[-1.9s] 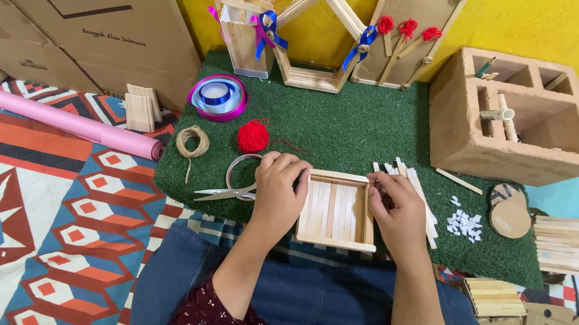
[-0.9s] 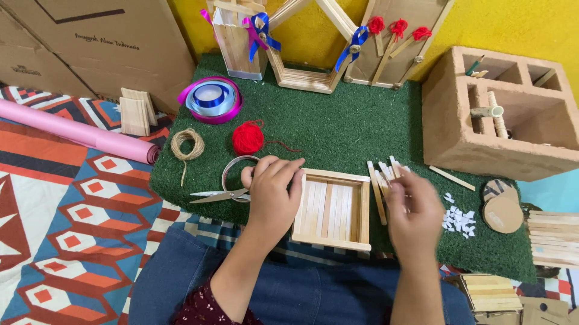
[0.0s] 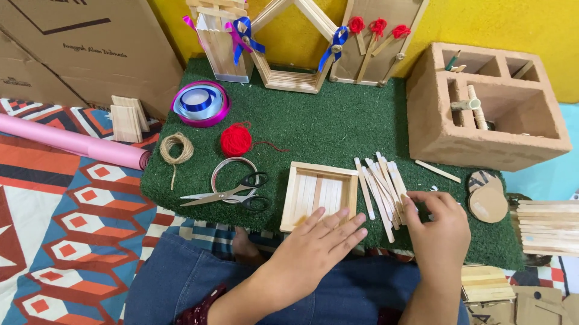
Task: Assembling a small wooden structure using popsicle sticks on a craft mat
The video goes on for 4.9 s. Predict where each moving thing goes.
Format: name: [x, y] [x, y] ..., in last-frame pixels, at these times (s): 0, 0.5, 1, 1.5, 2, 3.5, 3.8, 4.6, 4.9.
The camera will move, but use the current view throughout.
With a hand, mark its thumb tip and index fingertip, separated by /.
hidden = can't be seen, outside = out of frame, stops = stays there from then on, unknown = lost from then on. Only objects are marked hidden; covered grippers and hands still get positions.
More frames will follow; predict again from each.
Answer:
popsicle stick with taped ends: hidden [399, 210] [331, 235] [340, 237] [340, 237] stops
left hand: [337, 259]/[363, 228] [348, 261]/[361, 226] [332, 247]/[339, 232] [334, 255]/[345, 238] [332, 255]/[345, 237] [334, 258]/[344, 243] stops
right hand: [409, 203]/[409, 199] [408, 204]/[411, 204] [342, 254]/[348, 241] [345, 249]/[349, 236] [345, 250]/[349, 235] [345, 249]/[347, 238] [345, 250]/[347, 239] [345, 252]/[345, 245] [343, 250]/[349, 241]

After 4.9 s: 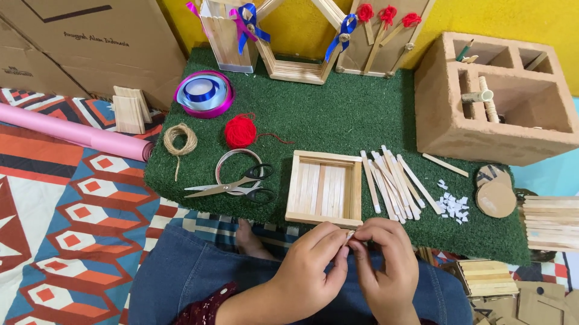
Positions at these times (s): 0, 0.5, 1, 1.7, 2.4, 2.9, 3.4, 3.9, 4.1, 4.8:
popsicle stick with taped ends: [350, 236] [351, 238] [361, 246] [357, 243] [354, 241] [357, 243] [363, 249] [357, 247] stops
left hand: [343, 253]/[355, 240] [345, 254]/[355, 237] [353, 269]/[364, 235] [352, 262]/[363, 234] [347, 259]/[360, 239] [354, 264]/[363, 232] [355, 273]/[368, 239] [355, 268]/[366, 241] [352, 265]/[365, 239] [352, 260]/[362, 233]
right hand: [351, 245]/[359, 236] [356, 244]/[360, 237] [361, 253]/[367, 243] [354, 253]/[366, 244] [353, 252]/[359, 245] [358, 249]/[365, 241] [358, 252]/[367, 245] [362, 257]/[364, 241] [363, 255]/[371, 241] [359, 252]/[365, 242]

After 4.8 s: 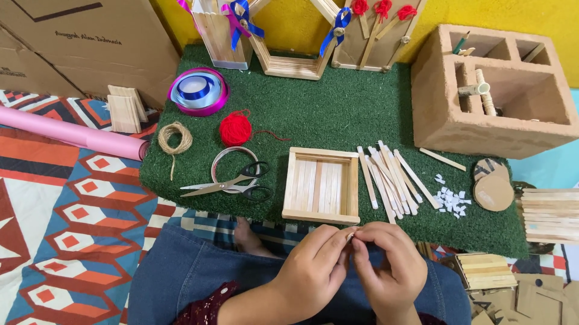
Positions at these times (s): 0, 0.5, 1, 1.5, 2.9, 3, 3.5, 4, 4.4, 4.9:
popsicle stick with taped ends: [350, 237] [358, 241] [346, 247] [309, 216] [314, 207] [310, 204] [320, 206] [323, 205] [324, 202] [327, 197]
left hand: [347, 255]/[356, 227] [352, 263]/[362, 228] [344, 248]/[356, 226] [308, 210]/[310, 188] [334, 224]/[334, 224] [330, 220]/[332, 221] [328, 225]/[327, 226] [330, 227]/[329, 226] [330, 226]/[327, 228] [328, 224]/[325, 229]
right hand: [354, 247]/[359, 237] [357, 247]/[364, 240] [378, 251]/[382, 241] [448, 198]/[457, 202] [344, 239]/[346, 229] [344, 238]/[347, 227] [334, 241]/[340, 229] [336, 240]/[339, 230] [336, 241]/[338, 231] [335, 246]/[332, 233]

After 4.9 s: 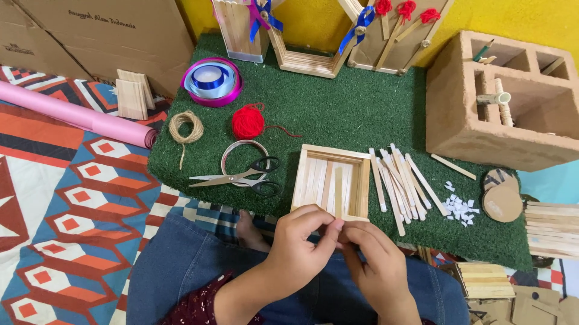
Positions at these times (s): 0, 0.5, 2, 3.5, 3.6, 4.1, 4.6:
popsicle stick with taped ends: [338, 199] [340, 198] [339, 199] [331, 204] [332, 204] [331, 206] [333, 211]
right hand: [342, 248]/[341, 235] [336, 250]/[340, 239] [336, 253]/[336, 237] [336, 249]/[344, 239] [338, 249]/[345, 240] [337, 249]/[344, 245] [345, 247]/[352, 236]

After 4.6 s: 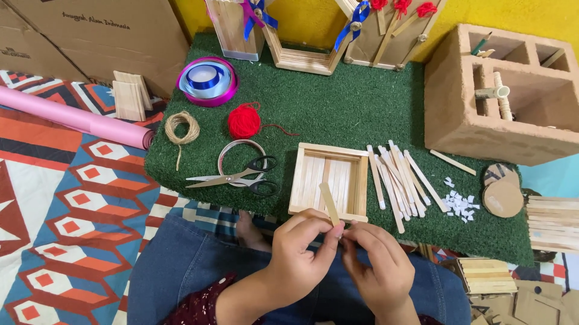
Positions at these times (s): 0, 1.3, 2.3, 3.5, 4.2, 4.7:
popsicle stick with taped ends: [332, 209] [332, 206] [326, 207] [325, 207] [310, 170] [335, 148]
left hand: [340, 231]/[338, 230] [339, 229]/[334, 232] [339, 232]/[332, 234] [337, 227]/[330, 233] [293, 186]/[304, 169] [319, 150]/[324, 135]
right hand: [345, 245]/[351, 233] [337, 251]/[341, 238] [339, 252]/[346, 238] [356, 256]/[359, 247] [470, 205]/[477, 196] [399, 190]/[402, 171]

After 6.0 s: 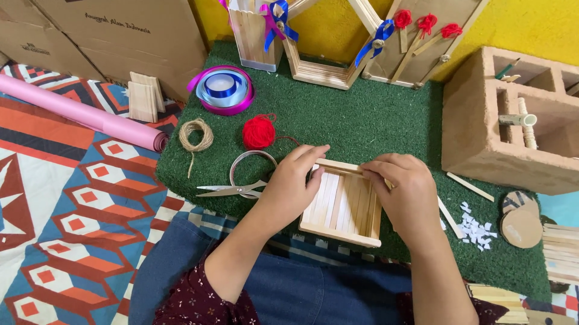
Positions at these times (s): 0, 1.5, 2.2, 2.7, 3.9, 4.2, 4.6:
left hand: [319, 171]/[332, 148] [312, 164]/[327, 156] [311, 162]/[321, 162] [317, 168]/[320, 162] [309, 174]/[323, 156] [312, 173]/[324, 162] [321, 175]/[327, 165]
right hand: [367, 170]/[362, 169] [387, 178]/[381, 171] [384, 176]/[383, 172] [385, 176]/[383, 171] [389, 197]/[383, 179] [389, 200]/[379, 177] [433, 205]/[437, 202]

